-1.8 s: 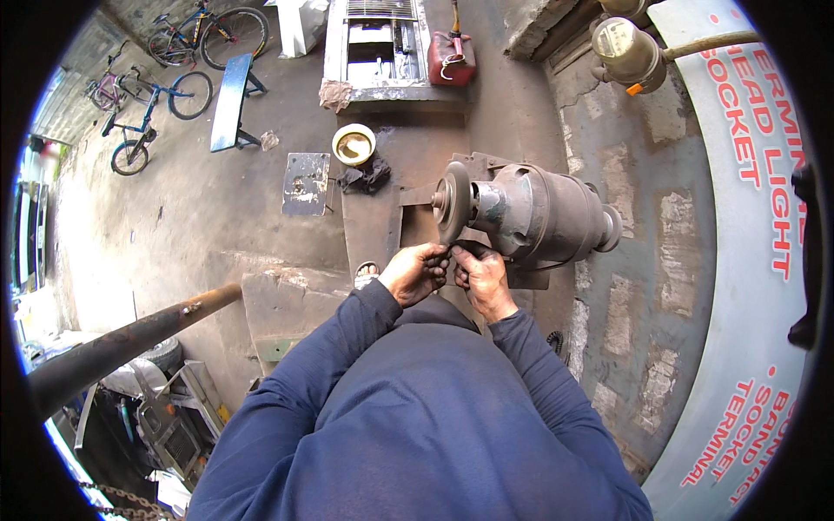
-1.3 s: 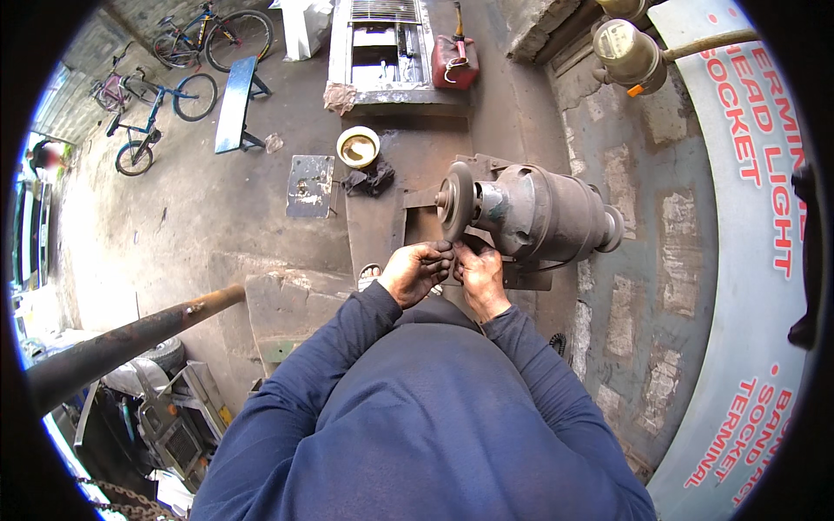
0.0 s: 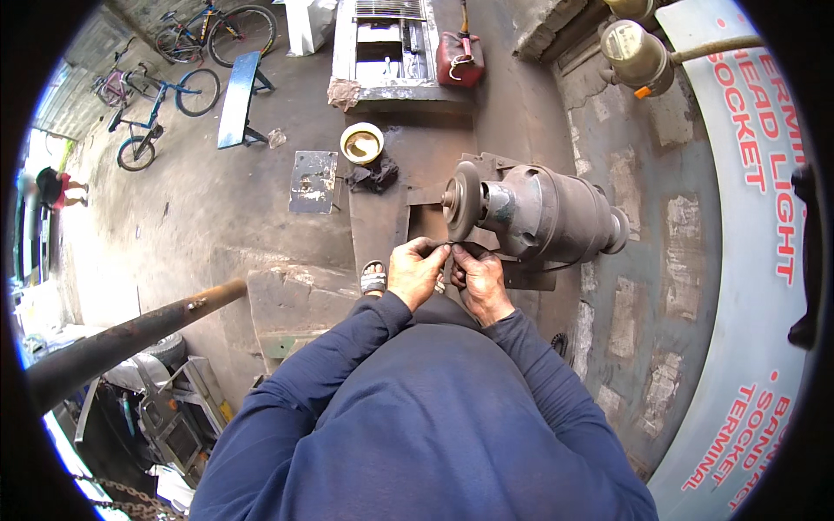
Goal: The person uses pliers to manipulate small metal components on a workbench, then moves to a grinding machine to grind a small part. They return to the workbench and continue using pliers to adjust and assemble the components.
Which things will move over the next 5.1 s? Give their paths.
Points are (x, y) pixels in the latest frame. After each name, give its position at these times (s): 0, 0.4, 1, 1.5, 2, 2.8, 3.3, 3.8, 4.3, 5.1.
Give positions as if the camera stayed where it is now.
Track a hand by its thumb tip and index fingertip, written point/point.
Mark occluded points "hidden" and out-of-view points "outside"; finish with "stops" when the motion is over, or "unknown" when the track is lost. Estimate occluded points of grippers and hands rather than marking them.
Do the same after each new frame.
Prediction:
left hand: (448, 249)/(447, 249) (444, 254)/(446, 242) (452, 242)/(451, 241) (437, 248)/(437, 244) (367, 351)/(371, 350) (459, 487)/(458, 485) (500, 464)/(502, 456) (512, 458)/(512, 452) outside outside
right hand: (455, 245)/(453, 252) (460, 243)/(459, 254) (461, 238)/(456, 242) (459, 262)/(458, 265) (500, 243)/(499, 256) (386, 427)/(392, 427) (404, 514)/(406, 509) outside outside outside

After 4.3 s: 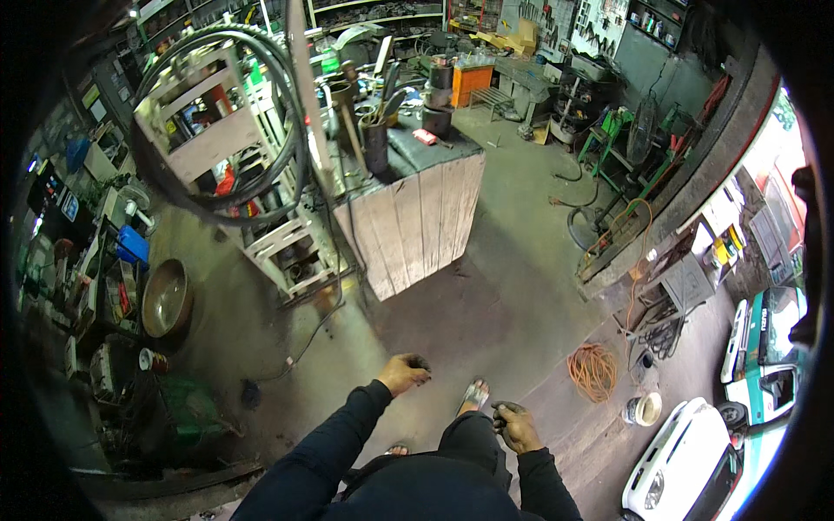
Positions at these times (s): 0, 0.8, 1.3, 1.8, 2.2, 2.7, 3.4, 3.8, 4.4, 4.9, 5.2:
round metal brush holder ring: hidden hidden (407, 90) (399, 95) (397, 98) (433, 90) (408, 74) (402, 66) (405, 68) (405, 61) (405, 60)
left hand: (424, 372)/(425, 371) (543, 176)/(539, 165) (486, 118)/(476, 118) (406, 112)/(394, 117) (400, 115)/(394, 119) (442, 109)/(436, 114) (409, 97)/(396, 100) (402, 88)/(388, 91) (406, 88)/(396, 93) (409, 84)/(401, 87) (410, 81)/(401, 87)
right hand: (499, 404)/(492, 405) (547, 178)/(541, 183) (506, 123)/(508, 128) (443, 100)/(441, 105) (414, 95)/(411, 100) (407, 112)/(403, 116) (397, 87)/(392, 94) (399, 81)/(393, 88) (401, 84)/(399, 90) (405, 80)/(399, 78) (405, 80)/(401, 77)

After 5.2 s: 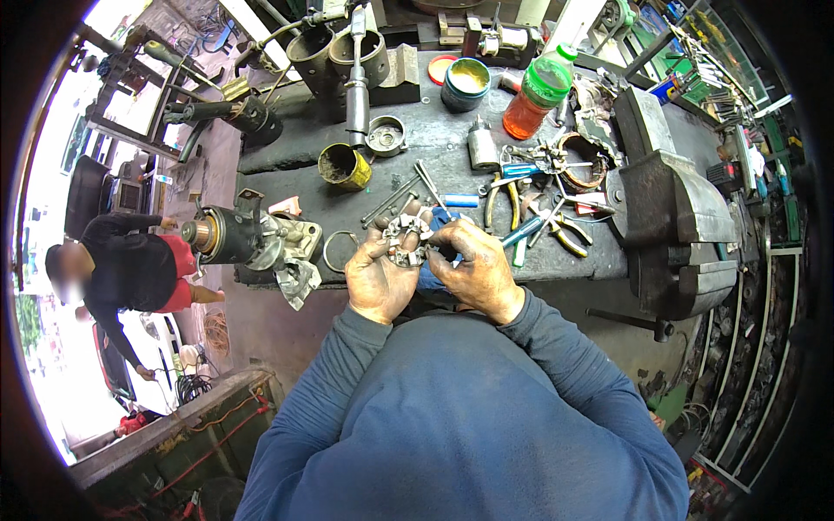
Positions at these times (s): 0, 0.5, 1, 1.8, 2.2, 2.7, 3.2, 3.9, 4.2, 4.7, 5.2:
round metal brush holder ring: (408, 241) (411, 245) (409, 242) (406, 238) (407, 238) (420, 248) (413, 247) (412, 250) (413, 250) (386, 274) (351, 300)
left hand: (386, 245)/(385, 218) (390, 246)/(392, 220) (404, 243)/(395, 208) (363, 233)/(393, 205) (362, 231)/(395, 205) (397, 231)/(414, 203) (384, 217)/(419, 210) (386, 221)/(421, 214) (384, 218)/(425, 214) (348, 255)/(385, 251) (313, 289)/(355, 276)
right hand: (433, 254)/(437, 244) (441, 260)/(443, 248) (447, 249)/(448, 237) (443, 258)/(443, 244) (440, 261)/(441, 245) (443, 246)/(438, 230) (445, 254)/(443, 236) (440, 256)/(441, 242) (446, 260)/(438, 246) (496, 269)/(499, 254) (572, 240)/(573, 221)

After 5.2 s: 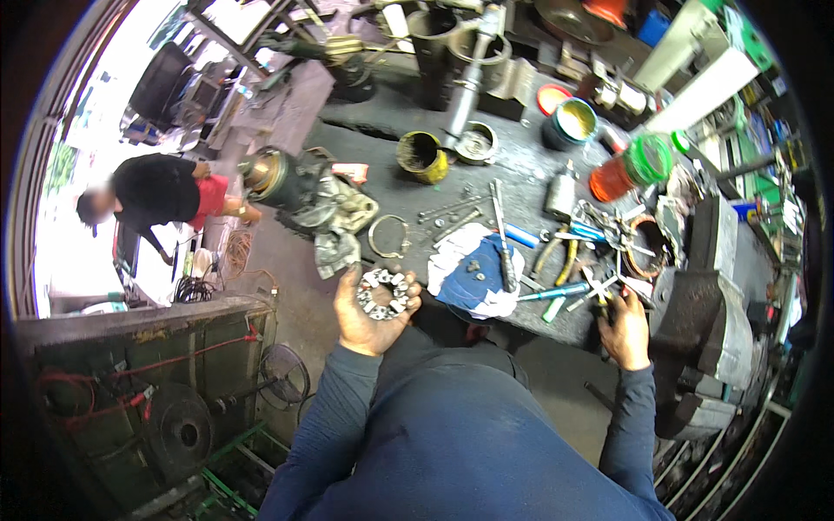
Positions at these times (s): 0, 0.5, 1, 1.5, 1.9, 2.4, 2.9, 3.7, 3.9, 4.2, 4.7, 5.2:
round metal brush holder ring: (382, 294) (298, 302) (243, 329) (240, 340) (261, 331) (330, 299) (375, 282) (367, 292) (363, 295) (360, 297) stops
yellow-handled long-nose pliers: (601, 294) (588, 322) (309, 327) (290, 331) (325, 327) (413, 314) (451, 299) (442, 302) (437, 304) (433, 311) (439, 315) (436, 317)
left hand: (349, 265)/(394, 269) (258, 276)/(310, 275) (213, 307)/(251, 308) (211, 318)/(244, 315) (233, 306)/(265, 305) (300, 271)/(334, 273) (341, 257)/(372, 257) (337, 263)/(373, 272) (336, 265)/(373, 277) (334, 267)/(370, 280) (330, 271)/(365, 279) (324, 279)/(359, 282)
right hand: (606, 316)/(614, 298) (576, 348)/(590, 334) (354, 348)/(343, 333) (330, 347)/(316, 332) (372, 348)/(356, 332) (446, 333)/(449, 315) (484, 322)/(477, 299) (487, 323)/(477, 305) (483, 324)/(471, 306) (478, 331)/(469, 312) (479, 339)/(474, 321) (469, 343)/(470, 326)

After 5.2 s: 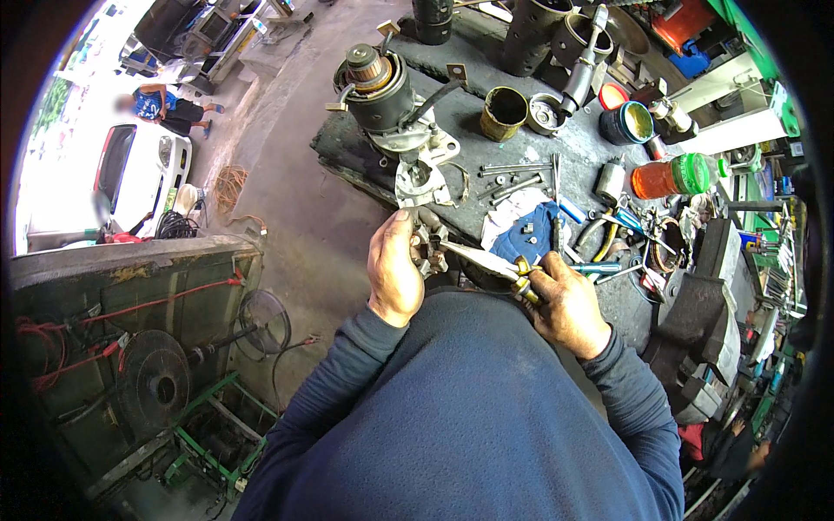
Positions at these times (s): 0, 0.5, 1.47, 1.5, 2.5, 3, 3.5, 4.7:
round metal brush holder ring: (429, 245) (424, 245) (436, 270) (438, 268) (470, 237) (475, 237) (469, 238) (444, 245)
yellow-handled long-nose pliers: (508, 271) (505, 271) (523, 283) (524, 282) (576, 287) (570, 271) (579, 274) (600, 228)
left hand: (394, 213)/(432, 222) (386, 214)/(423, 220) (440, 244)/(457, 245) (445, 243)/(461, 249) (464, 199)/(497, 213) (469, 200)/(498, 218) (465, 204)/(490, 224) (426, 213)/(461, 223)
right hand: (526, 303)/(532, 286) (521, 303)/(528, 288) (533, 310)/(541, 308) (536, 311)/(543, 309) (578, 315)/(583, 299) (578, 292)/(586, 273) (577, 290)/(588, 274) (530, 244)/(538, 238)

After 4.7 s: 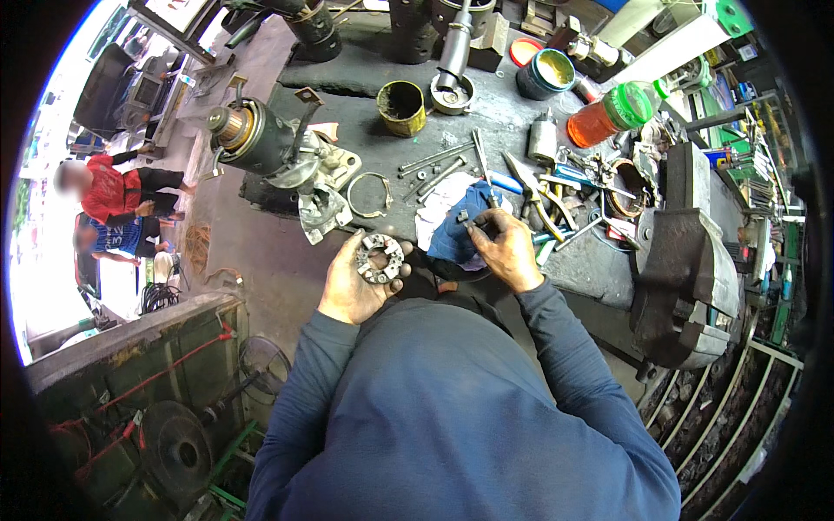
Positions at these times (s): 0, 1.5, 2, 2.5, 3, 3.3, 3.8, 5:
round metal brush holder ring: (379, 258) (389, 253) (389, 250) (387, 249) (382, 240) (392, 228) (396, 232) (353, 241)
left hand: (352, 232)/(391, 231) (365, 231)/(395, 225) (360, 225)/(395, 225) (360, 220)/(398, 215) (334, 210)/(392, 213) (314, 204)/(393, 175) (322, 211)/(398, 181) (285, 216)/(358, 199)
right hand: (472, 230)/(480, 222) (417, 262)/(417, 249) (415, 270)/(416, 252) (415, 259)/(428, 228) (515, 233)/(522, 220) (532, 219)/(544, 199) (455, 245)/(459, 220) (434, 262)/(442, 255)

